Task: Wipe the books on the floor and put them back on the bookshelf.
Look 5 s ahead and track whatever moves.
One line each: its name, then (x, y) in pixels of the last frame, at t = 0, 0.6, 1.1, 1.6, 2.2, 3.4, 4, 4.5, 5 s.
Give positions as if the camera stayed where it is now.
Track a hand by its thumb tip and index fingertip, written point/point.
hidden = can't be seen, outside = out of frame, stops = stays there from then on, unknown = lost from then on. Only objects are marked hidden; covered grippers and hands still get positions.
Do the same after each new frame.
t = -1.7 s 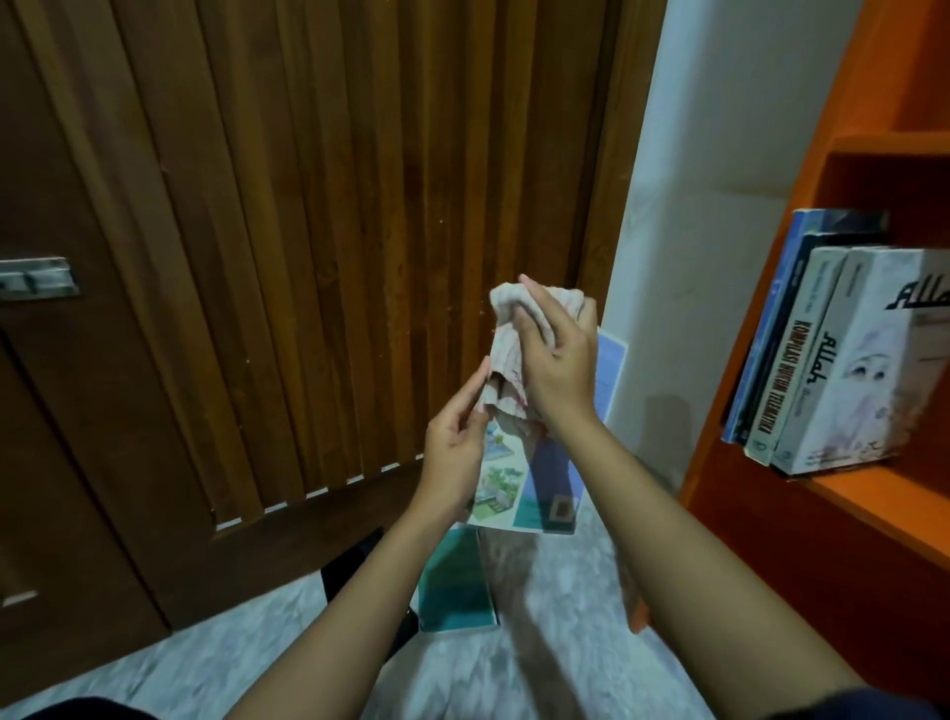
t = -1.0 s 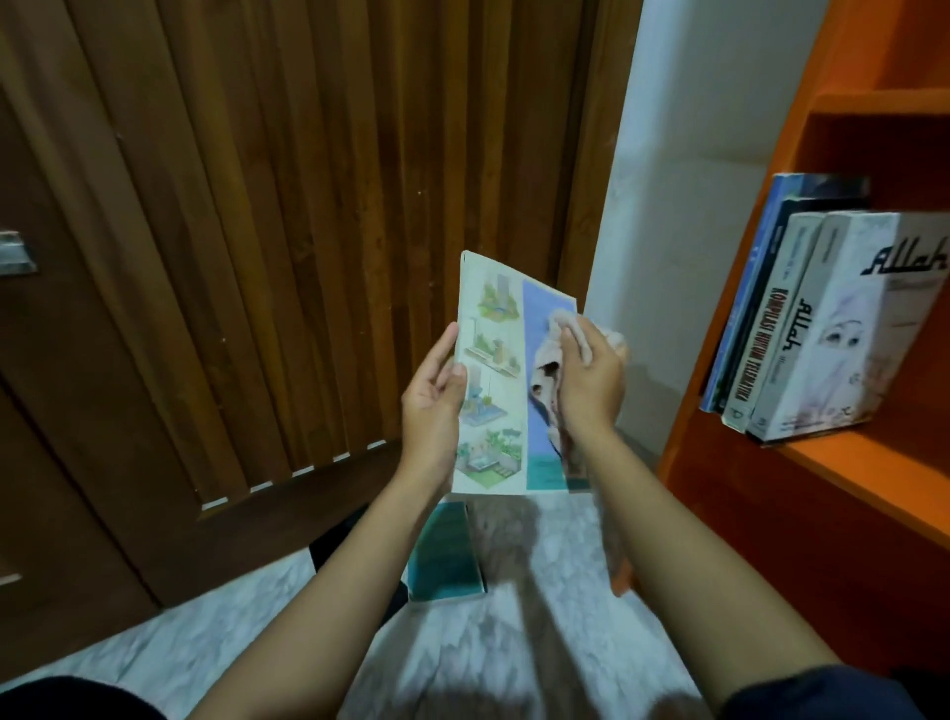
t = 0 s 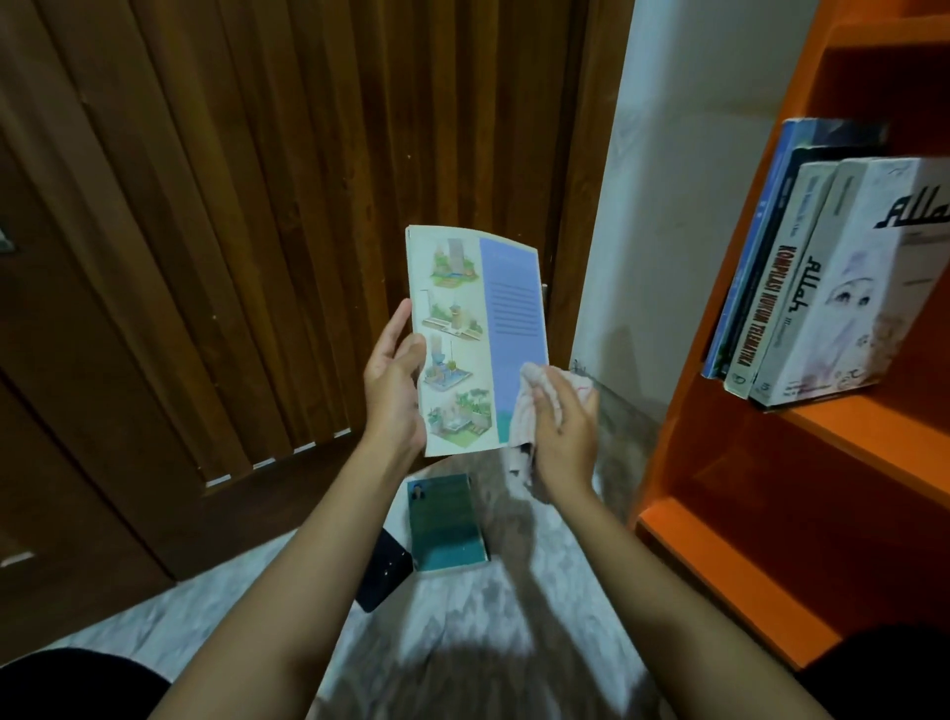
pale checked cloth: (536, 413) (573, 421) (519, 427) (521, 424) (527, 286) (489, 438) (664, 387) outside (946, 339)
kolam hias garden book: (478, 338) (501, 354) (477, 354) (470, 361) (510, 378) (470, 317) (583, 345) (883, 325) (929, 288)
left hand: (430, 340)/(417, 305) (435, 357)/(420, 322) (506, 328)/(435, 270) (405, 296)/(377, 249) (454, 307)/(433, 256) (380, 299)/(356, 275) (503, 257)/(491, 214) (782, 230)/(776, 169) (863, 241)/(853, 177)
right hand: (540, 387)/(540, 367) (559, 382)/(567, 359) (507, 422)/(510, 383) (530, 379)/(541, 360) (534, 245)/(533, 217) (491, 397)/(491, 369) (683, 343)/(669, 337) outside outside

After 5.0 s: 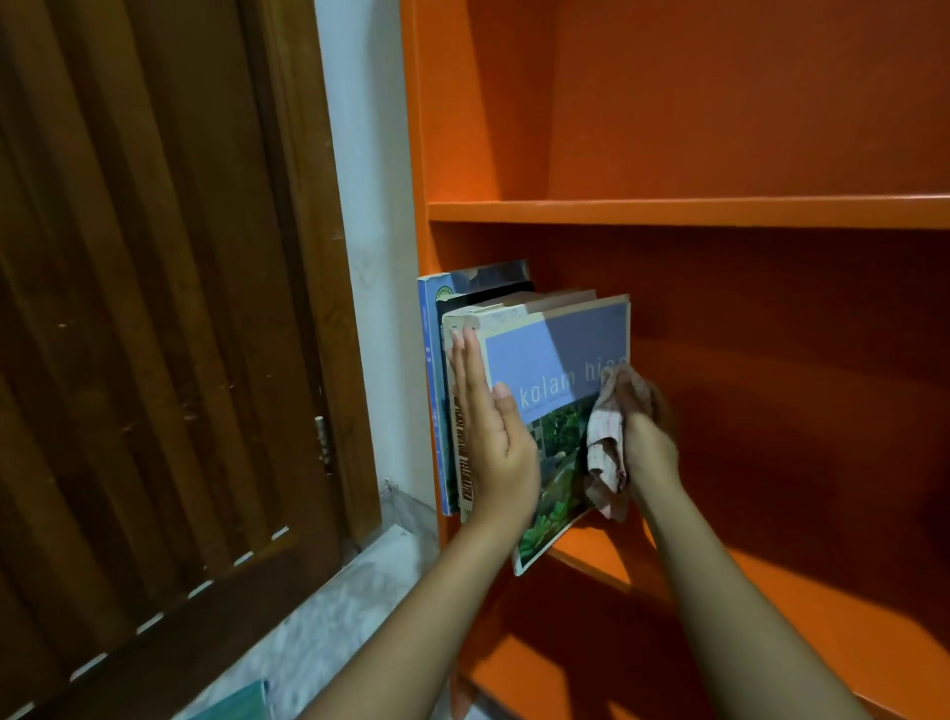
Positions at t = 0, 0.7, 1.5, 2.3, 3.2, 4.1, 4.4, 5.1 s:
pale checked cloth: (609, 439) (587, 449) (622, 449) (254, 539) outside outside outside (223, 522)
kolam hias garden book: (561, 416) (547, 407) (543, 418) (423, 488) stops
teal Arbitrase Online book: (237, 705) (237, 705) (237, 705) (237, 705) outside outside (209, 688) (198, 619)
left hand: (500, 382)/(467, 332) (514, 394)/(473, 344) (499, 391)/(461, 338) (154, 545)/(140, 503) outside outside/(180, 718) (146, 700)/(140, 664) (91, 641)/(64, 590)
right hand: (617, 374)/(617, 379) (604, 396)/(596, 396) (638, 404)/(640, 391) (237, 476)/(242, 468) outside outside (274, 681)/(265, 682) (235, 476)/(240, 459)

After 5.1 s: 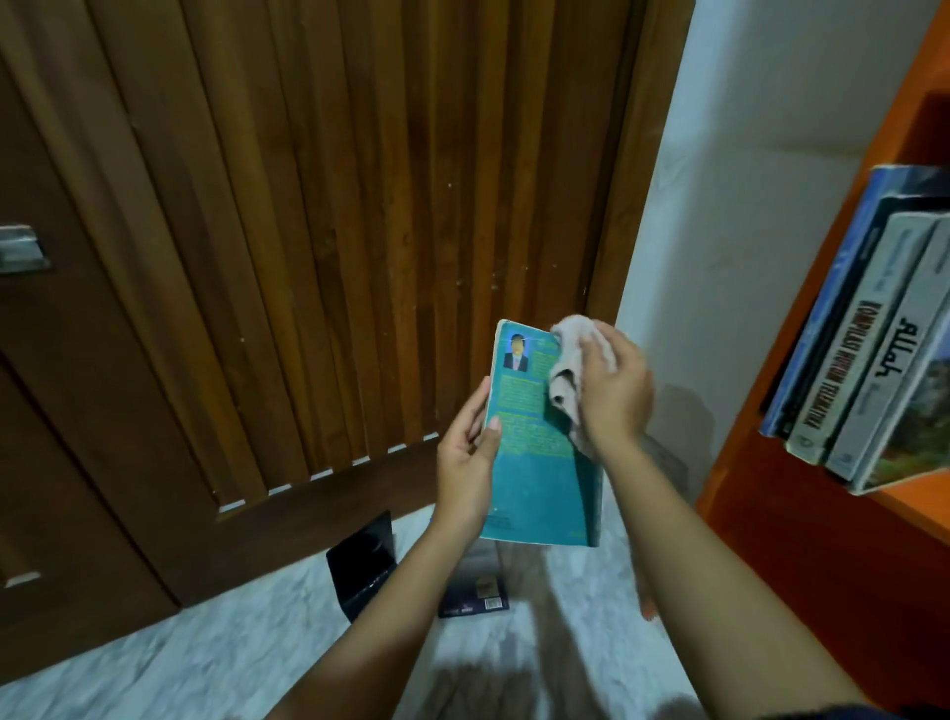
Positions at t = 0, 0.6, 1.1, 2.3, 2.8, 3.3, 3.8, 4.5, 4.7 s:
pale checked cloth: (573, 371) (537, 419) (507, 517) (593, 485) (577, 491) (541, 497) (547, 369) (586, 449) (540, 514)
teal Arbitrase Online book: (540, 438) (533, 414) (492, 399) (530, 412) (531, 437) (523, 417) (561, 471) (559, 416) (545, 386)
left hand: (500, 421)/(492, 379) (502, 414)/(488, 375) (455, 413)/(434, 386) (477, 413)/(466, 379) (554, 388)/(507, 333) (491, 362)/(451, 309) (495, 380)/(474, 332) (500, 349)/(480, 311) (467, 342)/(448, 310)
right hand: (595, 335)/(593, 323) (554, 391)/(554, 375) (511, 495)/(504, 471) (575, 457)/(588, 430) (559, 482)/(571, 441) (543, 479)/(544, 442) (554, 334)/(546, 321) (602, 422)/(600, 409) (545, 495)/(541, 470)

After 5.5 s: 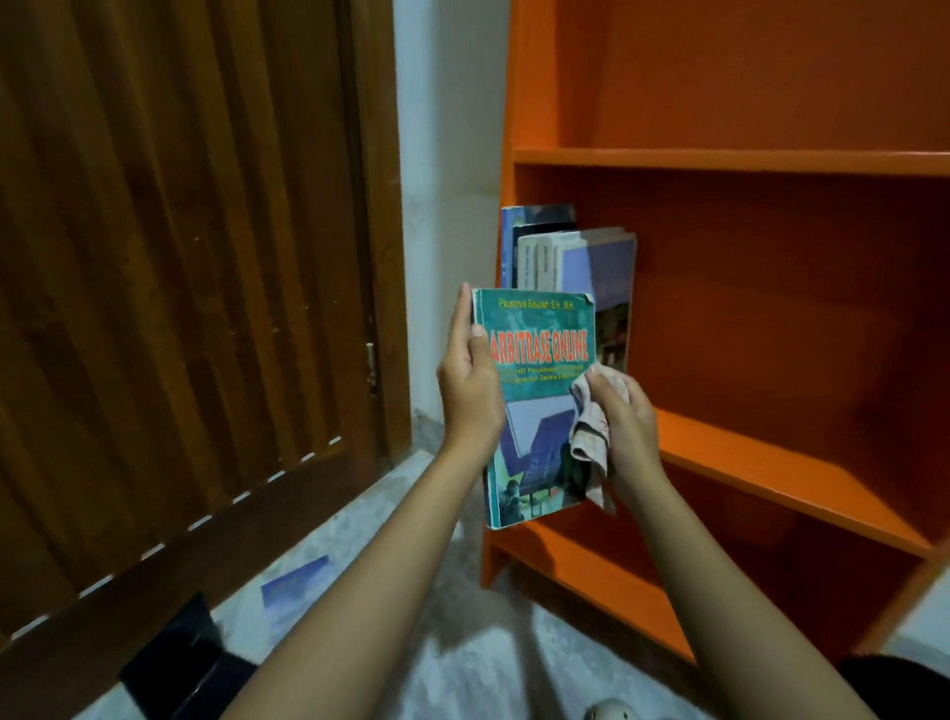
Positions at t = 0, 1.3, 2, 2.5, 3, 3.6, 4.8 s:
pale checked cloth: (592, 430) (630, 346) (662, 363) (672, 333) (497, 327) (364, 576) (351, 636)
teal Arbitrase Online book: (537, 404) (603, 318) (606, 329) (609, 330) (583, 335) stops
blue Sang Pemimpi paperback: (297, 597) (297, 597) (297, 597) (297, 597) (297, 597) (297, 597) (308, 614)
left hand: (476, 327)/(465, 284) (595, 317)/(560, 268) (587, 323)/(555, 276) (573, 309)/(546, 263) (422, 334)/(413, 311) (277, 569)/(270, 566) (288, 614)/(285, 607)
right hand: (587, 374)/(585, 368) (625, 309)/(637, 303) (674, 329)/(688, 324) (679, 293)/(699, 280) (477, 284)/(488, 272) (345, 548)/(353, 555) (342, 611)/(343, 606)

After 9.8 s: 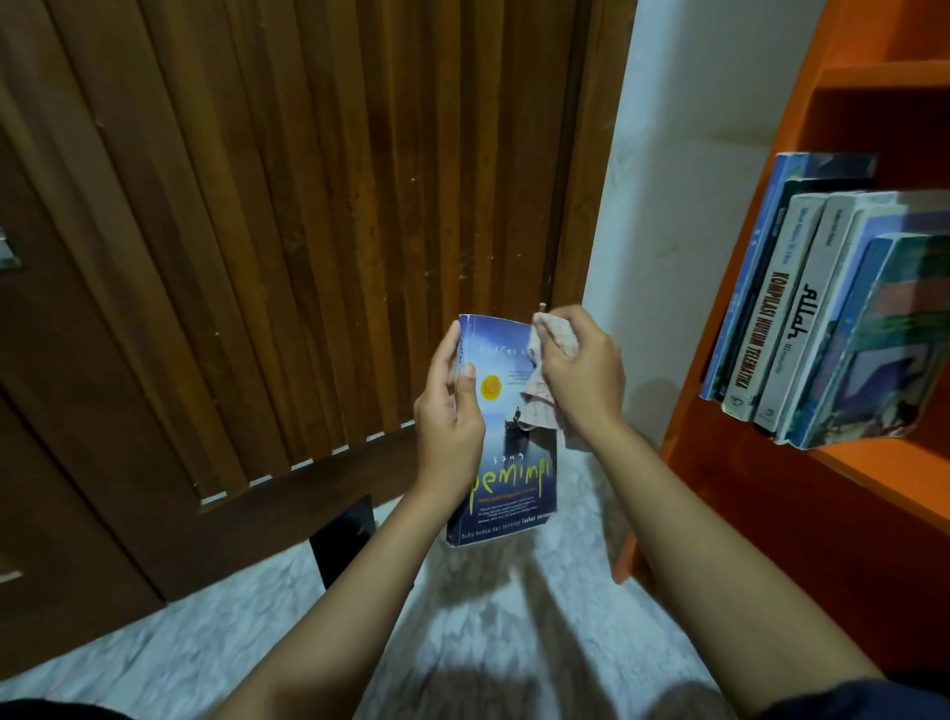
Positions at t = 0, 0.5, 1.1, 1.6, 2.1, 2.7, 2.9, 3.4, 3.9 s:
pale checked cloth: (545, 368) (545, 411) (483, 481) (685, 461) outside (940, 405) outside (933, 408) outside
blue Sang Pemimpi paperback: (503, 428) (510, 417) (443, 387) (607, 391) outside (933, 334) (921, 329) (912, 332) (943, 346)
left hand: (468, 364)/(459, 326) (460, 352)/(446, 319) (377, 363)/(359, 341) (549, 315)/(539, 279) (909, 340)/(909, 279) (922, 320)/(876, 259) (918, 322)/(872, 266) (898, 332)/(872, 269) (925, 334)/(895, 258)
right hand: (539, 321)/(543, 325) (548, 359)/(550, 360) (479, 462)/(472, 440) (661, 388)/(662, 374) outside (949, 338)/outside outside (932, 350)/outside outside

